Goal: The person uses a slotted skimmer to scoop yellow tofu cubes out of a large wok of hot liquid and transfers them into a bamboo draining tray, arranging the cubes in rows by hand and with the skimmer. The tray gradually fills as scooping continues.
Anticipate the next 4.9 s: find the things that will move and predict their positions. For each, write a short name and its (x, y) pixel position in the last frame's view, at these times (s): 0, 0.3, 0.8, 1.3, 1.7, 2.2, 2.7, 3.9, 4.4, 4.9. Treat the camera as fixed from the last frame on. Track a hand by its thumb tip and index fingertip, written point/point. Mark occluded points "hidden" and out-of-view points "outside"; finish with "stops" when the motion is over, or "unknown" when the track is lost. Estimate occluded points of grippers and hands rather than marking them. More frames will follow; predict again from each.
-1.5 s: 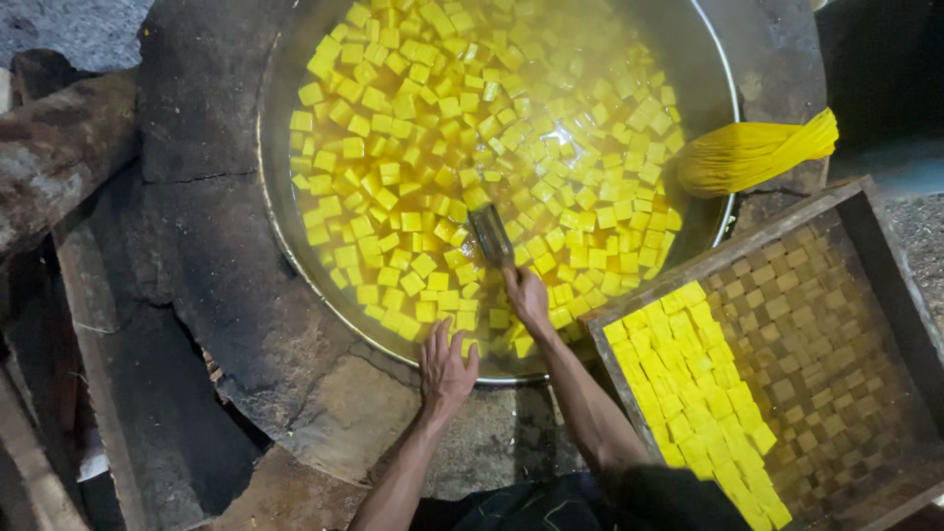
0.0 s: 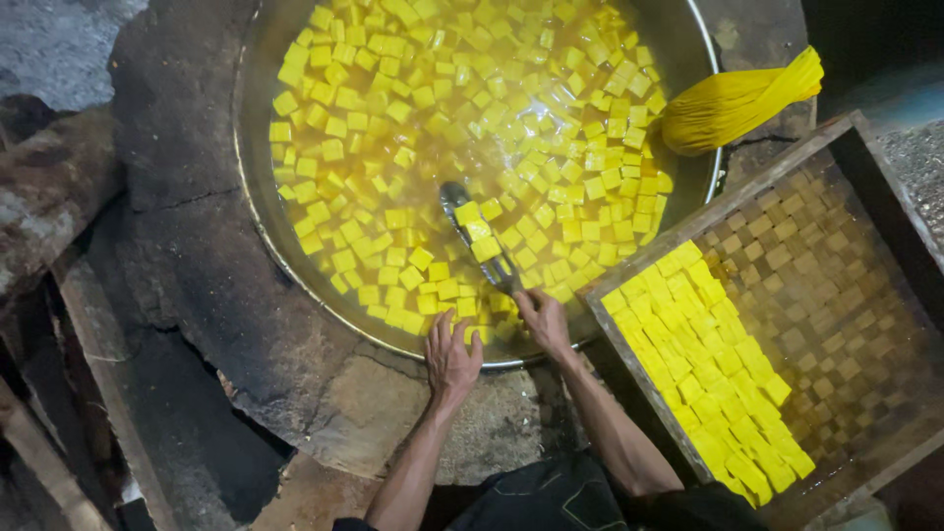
black slotted skimmer: (487, 251) (489, 229) (469, 177) (633, 285) (839, 468) (923, 498) outside (506, 244) (467, 211) (496, 234)
scoop of yellow tofu cubes: (478, 232) (478, 206) (457, 138) (623, 252) (850, 445) (846, 455) hidden hidden hidden hidden
scoop of yellow tofu cubes: hidden hidden hidden hidden hidden hidden hidden hidden (431, 184) (483, 212)
left hand: (477, 335)/(466, 320) (476, 332)/(465, 318) (474, 332)/(463, 319) (469, 330)/(452, 315) (562, 334)/(561, 320) (783, 402)/(790, 382) (778, 443)/(817, 428) (500, 339)/(479, 319) stops
right hand: (515, 293)/(517, 297) (503, 256)/(512, 263) (480, 208)/(481, 221) (676, 365)/(670, 355) outside outside outside (523, 282)/(535, 283) (490, 236)/(499, 231) (511, 260)/(522, 267)

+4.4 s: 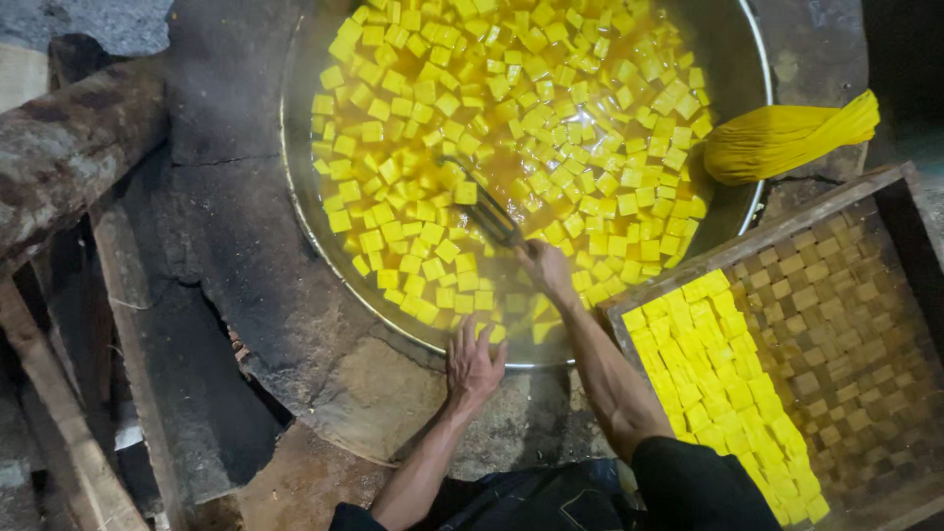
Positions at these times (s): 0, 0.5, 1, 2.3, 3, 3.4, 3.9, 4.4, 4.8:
black slotted skimmer: (491, 217) (516, 242) (497, 181) (679, 247) (830, 410) (816, 424) (830, 450) (546, 289) (510, 247)
scoop of yellow tofu cubes: (460, 186) (508, 219) (487, 136) (688, 215) (789, 328) (777, 323) (767, 318) hidden hidden
left hand: (504, 346)/(490, 325) (504, 343)/(491, 325) (503, 342)/(491, 325) (500, 337)/(486, 319) (658, 354)/(662, 337) (803, 363)/(815, 337) (767, 330)/(782, 276) (489, 333)/(462, 301) (488, 337)/(462, 306)
right hand: (511, 244)/(520, 240) (528, 270)/(538, 278) (508, 215)/(512, 221) (691, 339)/(682, 332) (810, 462)/(820, 459) (807, 490)/(818, 486) (810, 523)/(813, 517) (576, 339)/(569, 340) (524, 275)/(524, 288)

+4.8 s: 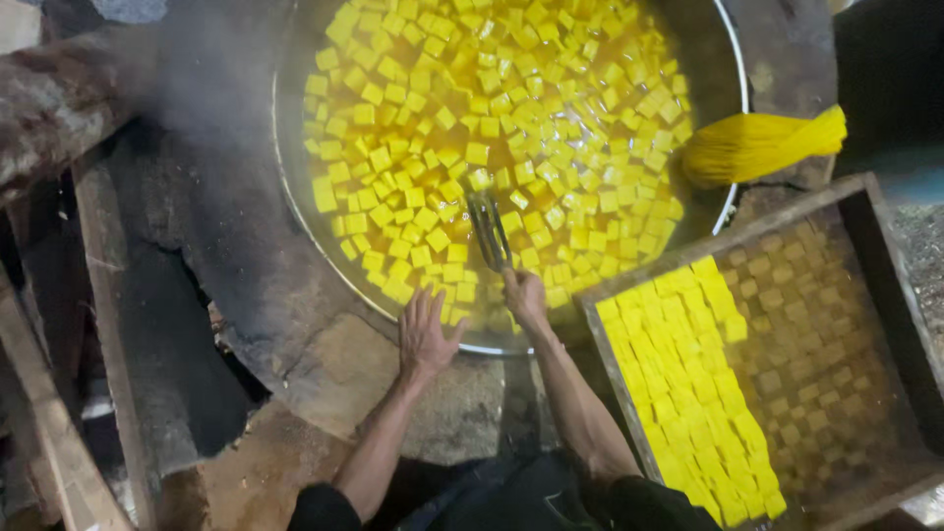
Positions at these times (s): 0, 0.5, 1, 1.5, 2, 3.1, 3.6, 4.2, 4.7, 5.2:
black slotted skimmer: (491, 236) (492, 209) (492, 156) (512, 256) (501, 234) (725, 371) (792, 416) (805, 436) (652, 306) (507, 251)
scoop of yellow tofu cubes: hidden (491, 169) (488, 111) (503, 239) (483, 214) (726, 324) (779, 407) (779, 407) hidden hidden
left hand: (464, 321)/(441, 290) (465, 326)/(444, 296) (463, 324)/(443, 297) (464, 321)/(444, 298) (461, 320)/(445, 299) (457, 314)/(447, 299) (650, 351)/(656, 331) (736, 373)/(771, 369) (487, 321)/(477, 294) (483, 326)/(464, 298)
right hand: (503, 264)/(503, 277) (496, 244)/(500, 255) (503, 196)/(500, 209) (531, 306)/(542, 303) (513, 263)/(524, 265) (734, 443)/(733, 433) (780, 475)/(796, 474) (791, 510)/(816, 504) (662, 393)/(651, 390) (517, 274)/(525, 283)

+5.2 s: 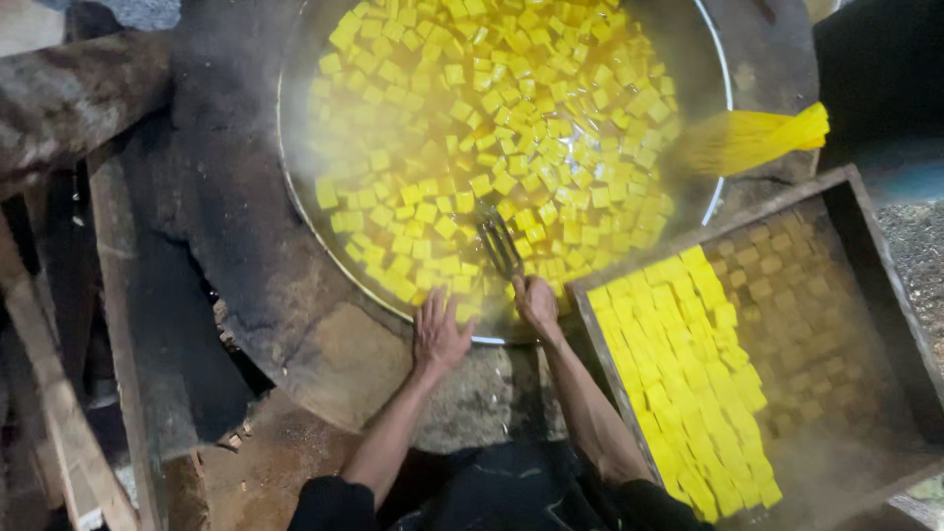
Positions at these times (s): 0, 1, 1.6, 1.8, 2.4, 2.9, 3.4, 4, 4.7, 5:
black slotted skimmer: (500, 246) (480, 212) (501, 221) (493, 183) (776, 457) (828, 511) (823, 454) (505, 263) (495, 214) (613, 242)
scoop of yellow tofu cubes: hidden (473, 154) (496, 175) (489, 132) (784, 406) (795, 454) hidden hidden hidden hidden
yellow tofu cube: hidden hidden hidden hidden hidden hidden hidden hidden (478, 171) (607, 176)
left hand: (476, 319)/(458, 292) (472, 325)/(458, 307) (471, 324)/(460, 308) (467, 321)/(457, 305) (486, 312)/(482, 295) (710, 386)/(725, 364) (709, 404)/(735, 387) (485, 327)/(467, 300) (488, 335)/(470, 309) (482, 326)/(467, 301)
right hand: (510, 269)/(519, 279) (492, 259)/(489, 268) (507, 254)/(510, 258) (501, 235)/(499, 233) outside/(776, 529) outside (792, 525)/(795, 522) (531, 312)/(523, 322) (511, 266)/(509, 269) (635, 326)/(621, 324)

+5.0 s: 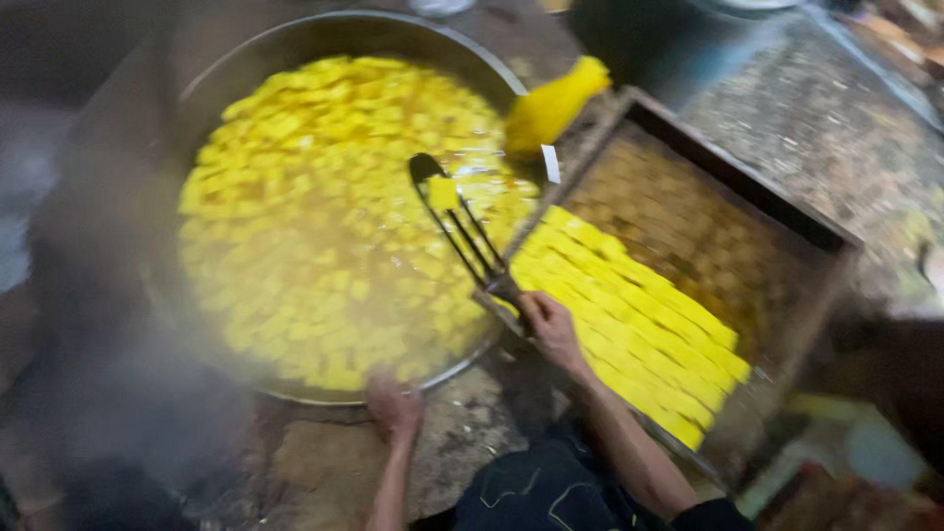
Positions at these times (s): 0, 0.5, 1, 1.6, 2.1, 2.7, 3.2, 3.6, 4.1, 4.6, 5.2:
black slotted skimmer: (469, 240) (797, 385) (813, 448) (811, 445) (765, 354) (413, 302) (403, 275) (383, 258) (409, 278) (404, 297) (338, 296)
yellow tofu cube: (443, 193) (798, 327) (772, 315) (748, 331) hidden hidden hidden hidden hidden hidden hidden
scoop of yellow tofu cubes: hidden hidden hidden hidden hidden hidden hidden hidden (404, 261) (386, 284) (302, 276)
left hand: (415, 371)/(391, 357) (528, 325)/(520, 304) (729, 340)/(731, 311) (745, 350)/(765, 319) (623, 367)/(610, 342) (422, 352)/(404, 341) (429, 360)/(411, 352) (431, 361)/(414, 353) (427, 364)/(414, 352) stops
right hand: (525, 297)/(519, 302) (806, 459)/(798, 458) (815, 520)/(799, 518) (814, 516)/(798, 515) (778, 427)/(767, 424) (455, 327)/(463, 346) (412, 288)/(423, 299) (395, 269)/(412, 285) (447, 318)/(449, 323) (423, 308)/(439, 303) (376, 304)/(385, 306)

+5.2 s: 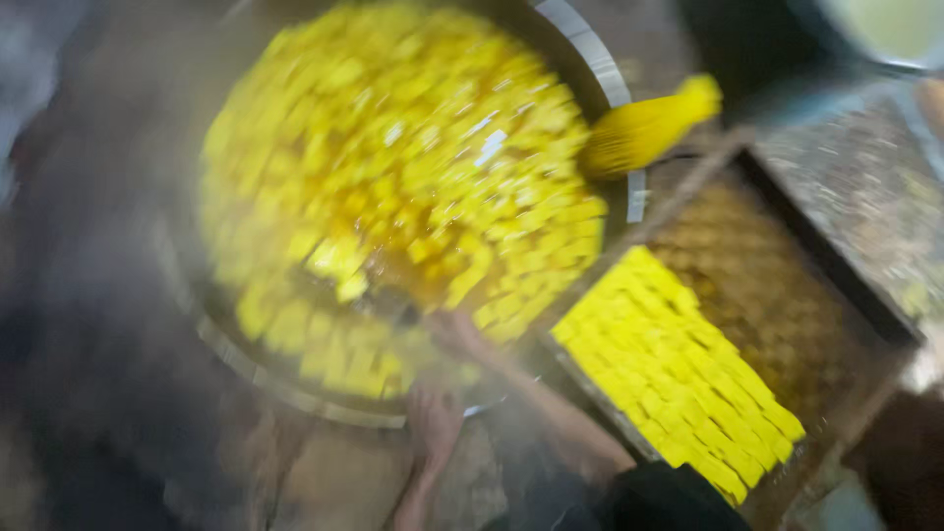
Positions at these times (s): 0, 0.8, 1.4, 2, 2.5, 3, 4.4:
black slotted skimmer: (376, 298) (731, 326) (713, 302) (760, 415) (776, 419) (515, 373) (417, 251)
scoop of yellow tofu cubes: (339, 268) (716, 281) (666, 263) (675, 263) hidden hidden hidden
left hand: (457, 392)/(442, 368) (532, 365)/(526, 346) (585, 348)/(585, 334) (690, 285)/(696, 268) (664, 329)/(679, 303) (412, 424)/(397, 413) (421, 392)/(410, 381)
right hand: (419, 315)/(425, 316) (769, 393)/(762, 391) (736, 353)/(751, 353) (764, 495)/(774, 493) (765, 501)/(756, 497) (586, 428)/(585, 423) (426, 268)/(432, 279)

